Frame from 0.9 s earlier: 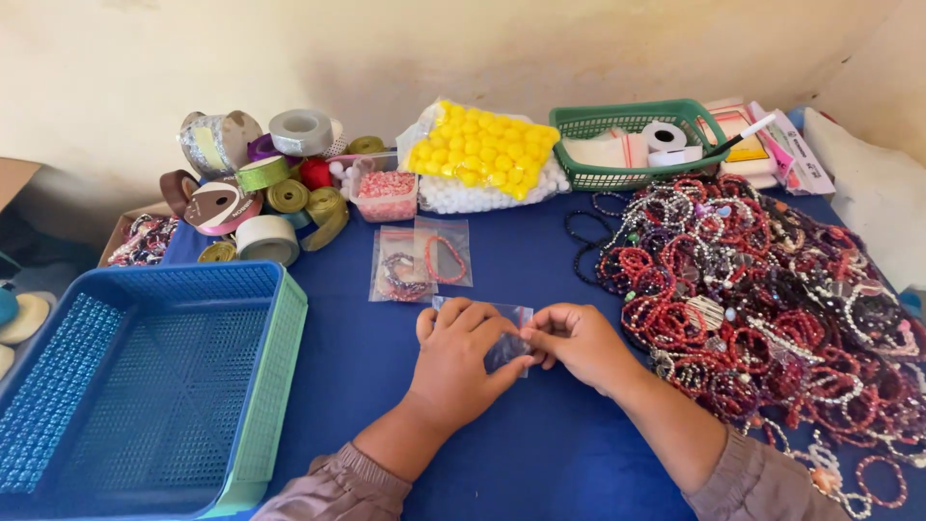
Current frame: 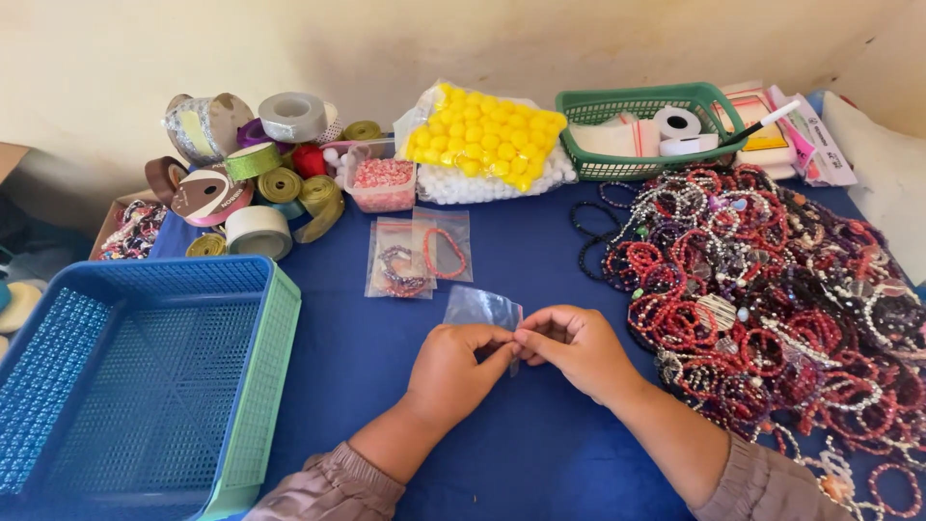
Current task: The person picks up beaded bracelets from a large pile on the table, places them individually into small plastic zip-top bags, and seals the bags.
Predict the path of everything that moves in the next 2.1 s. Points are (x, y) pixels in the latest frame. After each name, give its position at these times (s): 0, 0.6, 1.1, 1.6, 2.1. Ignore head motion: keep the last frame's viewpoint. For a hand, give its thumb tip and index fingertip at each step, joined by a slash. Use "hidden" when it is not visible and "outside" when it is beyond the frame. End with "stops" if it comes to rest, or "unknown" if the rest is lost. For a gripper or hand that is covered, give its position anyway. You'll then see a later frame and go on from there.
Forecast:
small clear zip-top bag: (485, 321) (481, 316) (483, 318) (489, 318) (514, 340)
left hand: (515, 346)/(518, 338) (514, 347)/(514, 344) (516, 339)/(509, 340) (509, 336)/(499, 339) (533, 382)/(525, 301)
right hand: (525, 334)/(520, 332) (527, 333)/(517, 332) (525, 335)/(526, 337) (542, 342)/(522, 333) (518, 359)/(521, 340)

